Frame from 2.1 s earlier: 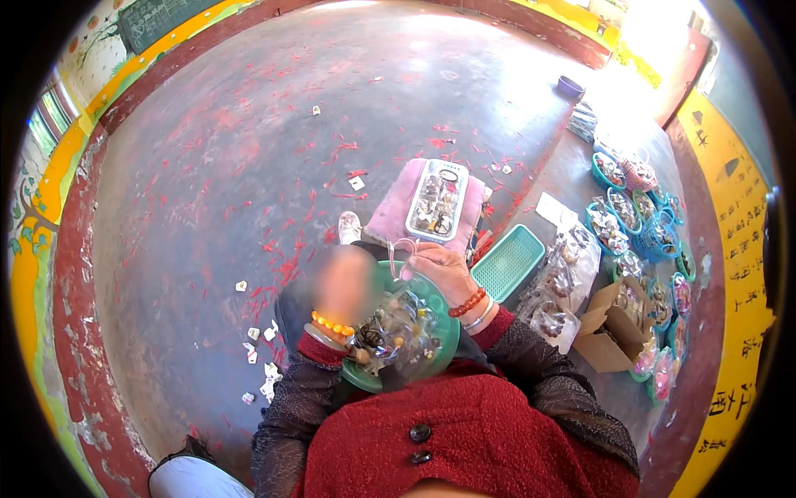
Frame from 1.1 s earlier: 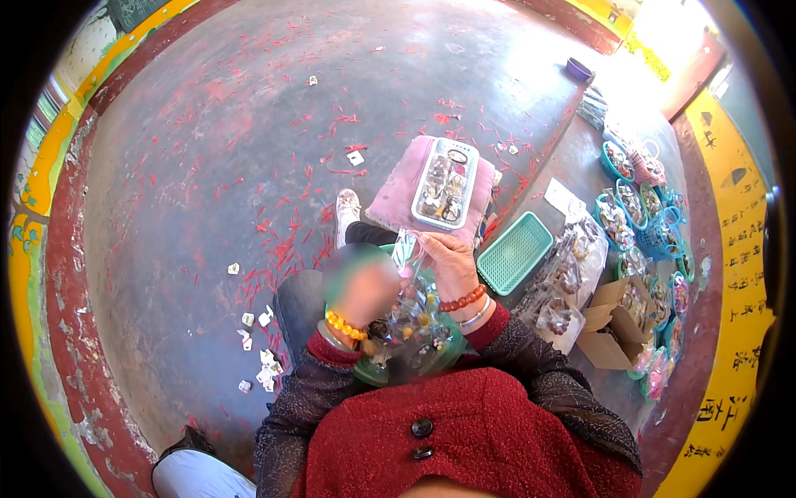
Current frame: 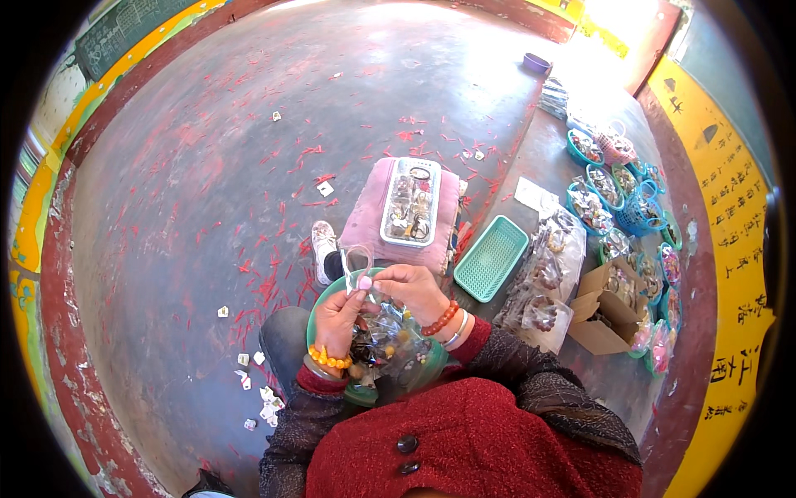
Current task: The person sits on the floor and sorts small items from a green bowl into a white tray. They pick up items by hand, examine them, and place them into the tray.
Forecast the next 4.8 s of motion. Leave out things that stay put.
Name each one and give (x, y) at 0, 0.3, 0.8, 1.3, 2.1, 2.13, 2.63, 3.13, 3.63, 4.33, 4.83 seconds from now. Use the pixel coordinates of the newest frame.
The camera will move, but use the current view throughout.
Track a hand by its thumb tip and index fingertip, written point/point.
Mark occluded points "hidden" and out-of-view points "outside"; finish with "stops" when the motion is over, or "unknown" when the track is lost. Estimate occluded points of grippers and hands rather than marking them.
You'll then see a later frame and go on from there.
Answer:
bagged pink hair tie: (359, 268) (396, 232) (426, 188) stops
bagged hair tie with amber ornament: hidden hidden hidden hidden hidden hidden (384, 338) (375, 312) (378, 304) (373, 296) (373, 298)
left hand: (361, 292)/(370, 291) (356, 292)/(366, 289) (363, 299)/(372, 295) (368, 301)/(377, 296) (315, 291)/(327, 277) (315, 290)/(327, 277) (325, 291)/(340, 281) (366, 297)/(379, 300) (360, 293)/(370, 301) (349, 288)/(366, 295) (346, 290)/(361, 297)
right hand: (377, 283)/(372, 284) (408, 237)/(404, 237) (438, 197)/(440, 194) (432, 189)/(436, 186) (403, 292)/(395, 284) (401, 305)/(395, 296) (399, 346)/(398, 330) (389, 311)/(385, 308) (398, 294)/(393, 296) (397, 292)/(394, 293) (404, 291)/(402, 285)

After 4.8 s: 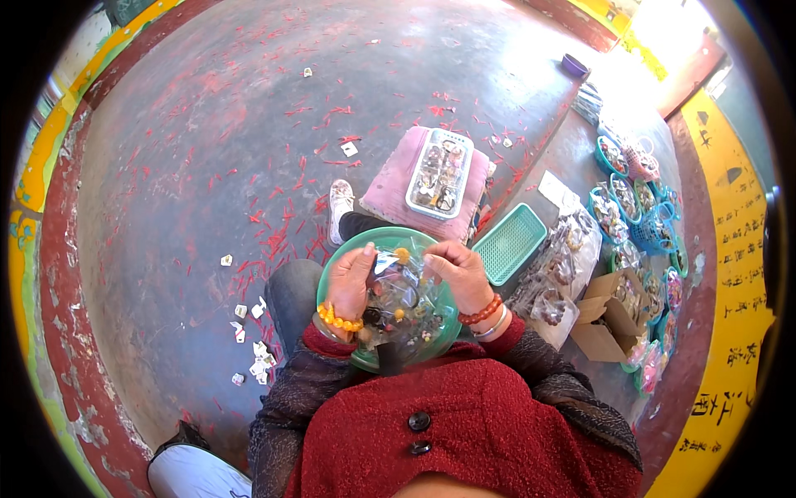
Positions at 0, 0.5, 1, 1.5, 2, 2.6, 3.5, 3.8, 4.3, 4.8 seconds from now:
bagged hair tie with amber ornament: (397, 259) (414, 280) (424, 276) (450, 180) stops
bagged black hair tie: hidden hidden hidden hidden hidden hidden hidden hidden (403, 268) (424, 264)
left hand: (369, 247)/(383, 257) (396, 276)/(401, 285) (387, 271)/(396, 276) (381, 260)/(392, 269) (389, 268)/(398, 272) (388, 268)/(397, 273) (360, 249)/(378, 254) (357, 247)/(375, 249) (364, 249)/(381, 252) (374, 252)/(388, 253)
right hand: (429, 258)/(427, 251) (431, 281)/(431, 278) (441, 278)/(439, 278) (462, 181)/(462, 184) (463, 176)/(467, 184) (447, 193)/(444, 185) (452, 212)/(444, 204) (424, 282)/(417, 267) (408, 277)/(407, 274) (432, 259)/(435, 256)

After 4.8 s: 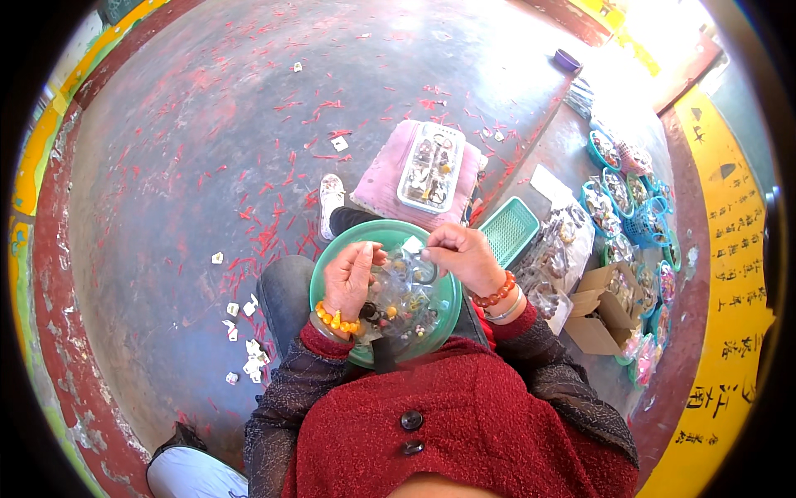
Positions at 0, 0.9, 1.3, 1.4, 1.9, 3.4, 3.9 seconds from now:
bagged black hair tie: (417, 259) (418, 250) (410, 252) (412, 253) (391, 236) (431, 140) (430, 137)
left hand: (367, 248)/(380, 249) (389, 263)/(395, 250) (394, 269)/(403, 262) (395, 272)/(405, 263) (377, 258)/(386, 246) (384, 268)/(395, 261) (378, 264)/(391, 258)
right hand: (425, 254)/(428, 251) (440, 228)/(440, 233) (428, 236)/(422, 238) (431, 235)/(424, 239) (405, 249)/(399, 246) (427, 156)/(426, 144) (429, 151)/(428, 137)

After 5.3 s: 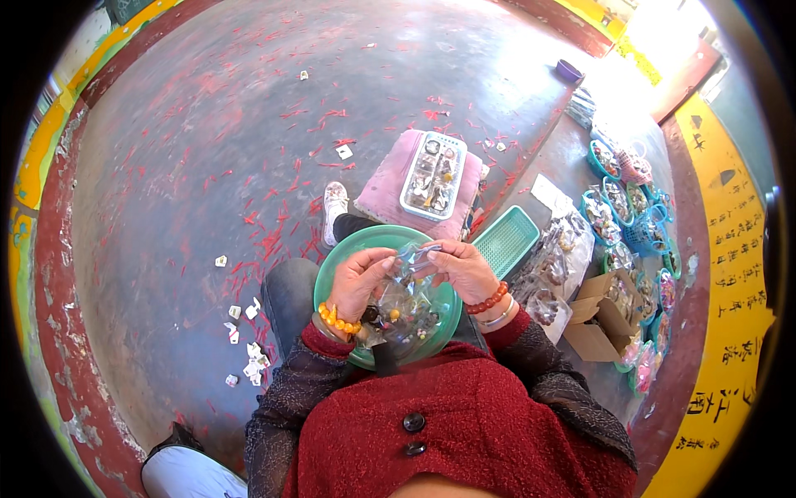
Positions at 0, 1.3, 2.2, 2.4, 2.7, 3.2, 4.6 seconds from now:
bagged pale hair tie: (414, 261) (415, 272) (438, 209) (438, 197) (430, 196) (426, 194) hidden
right hand: (434, 252)/(421, 249) (446, 248)/(433, 255) (455, 211)/(454, 216) (452, 195)/(457, 203) (443, 198)/(447, 205) (442, 203)/(441, 195) (434, 330)/(427, 321)

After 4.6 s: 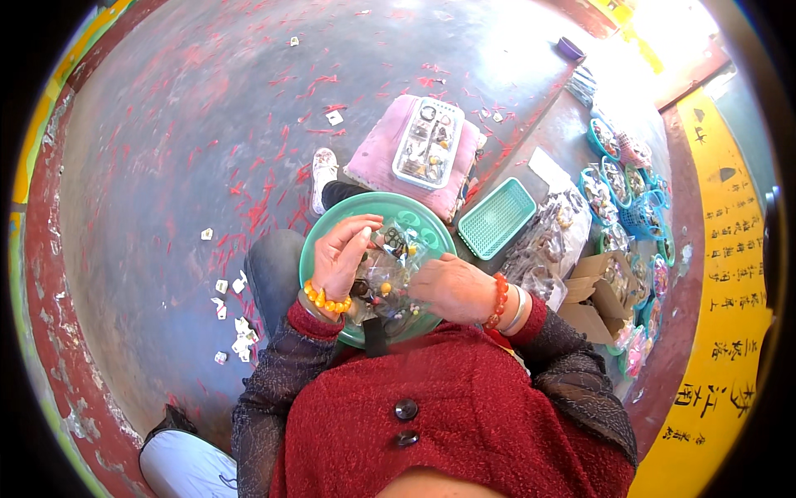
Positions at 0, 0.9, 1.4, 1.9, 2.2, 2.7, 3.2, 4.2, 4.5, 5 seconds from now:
bagged black hair tie with white charm: hidden (406, 305) (395, 245) (390, 232) (390, 234) (399, 268) (403, 240) (445, 123) stops
left hand: (365, 231)/(379, 227) (369, 232)/(380, 228) (360, 224)/(380, 224) (378, 233)/(383, 229) (376, 234)/(380, 232) (382, 266)/(383, 265) (377, 252)/(384, 225) (383, 257)/(394, 245) stops
right hand: (428, 306)/(420, 296) (436, 320)/(428, 314) (438, 241)/(427, 246) (426, 232)/(417, 232) (427, 232)/(418, 233) (416, 263)/(406, 266) (430, 236)/(427, 240) (461, 126)/(462, 125) (436, 131)/(439, 116) (423, 136)/(430, 121)

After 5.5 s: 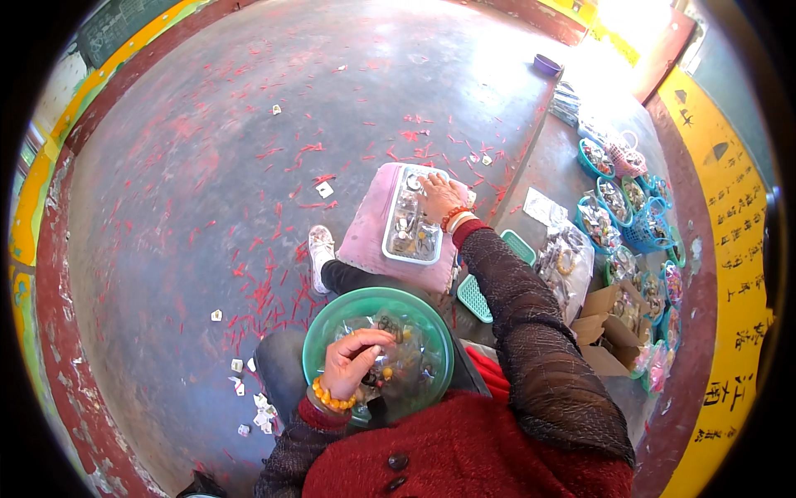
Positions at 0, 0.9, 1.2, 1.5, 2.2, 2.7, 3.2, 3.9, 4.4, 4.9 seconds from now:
bagged hair tie with yellow bead: hidden (387, 383) (384, 389) (394, 347) (380, 347) (378, 355) (395, 311) (431, 195) (428, 184) (425, 183)
left hand: (374, 351)/(388, 343) (332, 331)/(322, 310) (324, 347)/(310, 326) (336, 337)/(314, 317) (356, 344)/(372, 348) (358, 353)/(370, 361) (348, 354)/(364, 352) (351, 353)/(366, 355) (359, 357)/(370, 356) (365, 357)/(375, 355)
right hand: (418, 195)/(422, 178) (397, 379)/(381, 358) (394, 378)/(388, 371) (413, 333)/(409, 333) (405, 334)/(400, 338) (404, 343)/(401, 342) (419, 302)/(416, 304) (439, 189)/(445, 195) (440, 171)/(440, 173) (427, 164)/(426, 164)

